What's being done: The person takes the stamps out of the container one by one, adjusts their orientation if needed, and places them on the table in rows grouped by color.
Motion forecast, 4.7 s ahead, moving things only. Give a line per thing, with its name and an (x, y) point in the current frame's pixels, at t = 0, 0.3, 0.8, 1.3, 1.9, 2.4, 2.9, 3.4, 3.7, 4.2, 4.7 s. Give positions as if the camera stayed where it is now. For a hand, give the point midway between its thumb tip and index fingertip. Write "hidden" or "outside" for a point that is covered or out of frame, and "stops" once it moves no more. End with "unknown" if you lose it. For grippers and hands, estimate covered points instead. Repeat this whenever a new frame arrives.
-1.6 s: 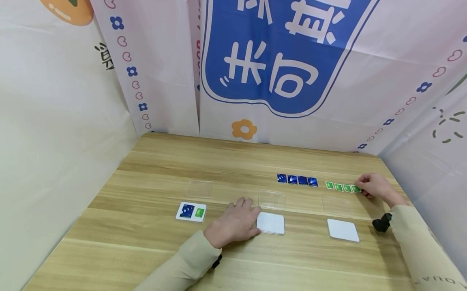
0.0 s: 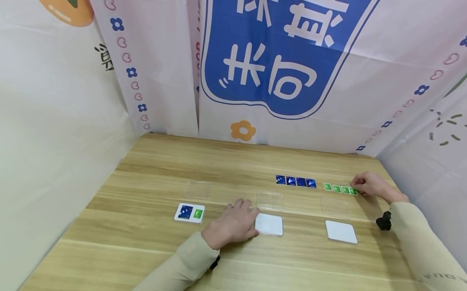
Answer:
left hand: (251, 223) (251, 223) (252, 222) (252, 221) (248, 213) (244, 208) (238, 204) (234, 200) (231, 198) (222, 199) (214, 199)
right hand: (346, 186) (347, 184) (344, 180) (339, 172) (328, 169) (318, 171) (303, 172) (289, 175) (281, 178) (267, 182) (252, 186)

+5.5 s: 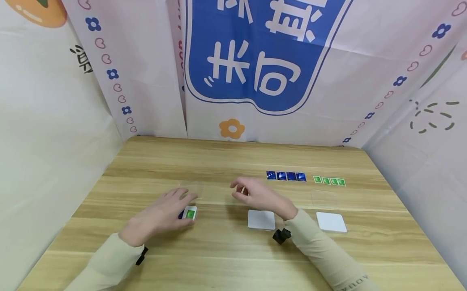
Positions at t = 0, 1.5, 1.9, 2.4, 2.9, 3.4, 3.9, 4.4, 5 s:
left hand: (189, 208) (171, 213) stops
right hand: (225, 191) (196, 202) (188, 205) (183, 206) (181, 208) (178, 208) (177, 210) stops

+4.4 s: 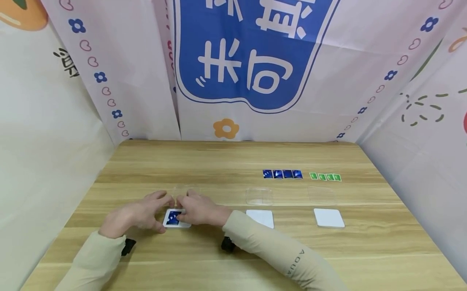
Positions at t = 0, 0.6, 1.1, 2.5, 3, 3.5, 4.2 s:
dark blue patterned stamp: (174, 217) (173, 218) (174, 218) (174, 219) (175, 216) (180, 212) (187, 205)
right hand: (172, 214) (171, 217) (171, 218) (172, 214) (173, 212) (176, 207) (184, 200)

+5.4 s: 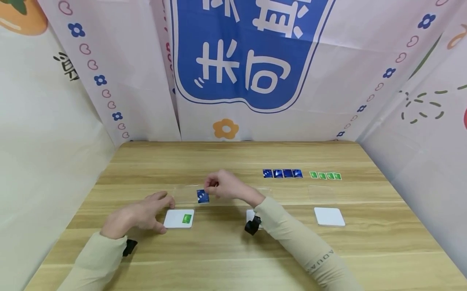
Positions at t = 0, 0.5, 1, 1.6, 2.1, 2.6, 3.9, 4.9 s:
dark blue patterned stamp: (203, 196) (213, 190) (222, 185) (231, 179) (238, 176) (242, 174) (252, 172) (255, 172)
right hand: (199, 191) (209, 186) (218, 181) (228, 174) (234, 171) (239, 170) (249, 168) (252, 169)

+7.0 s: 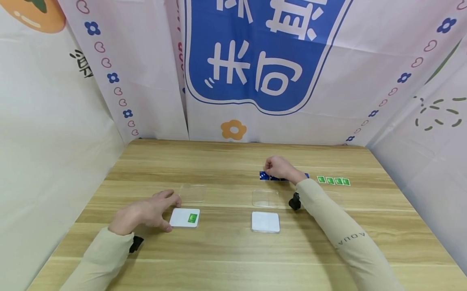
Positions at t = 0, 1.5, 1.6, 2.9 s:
right hand: (259, 171) (248, 169) (247, 169) (231, 174)

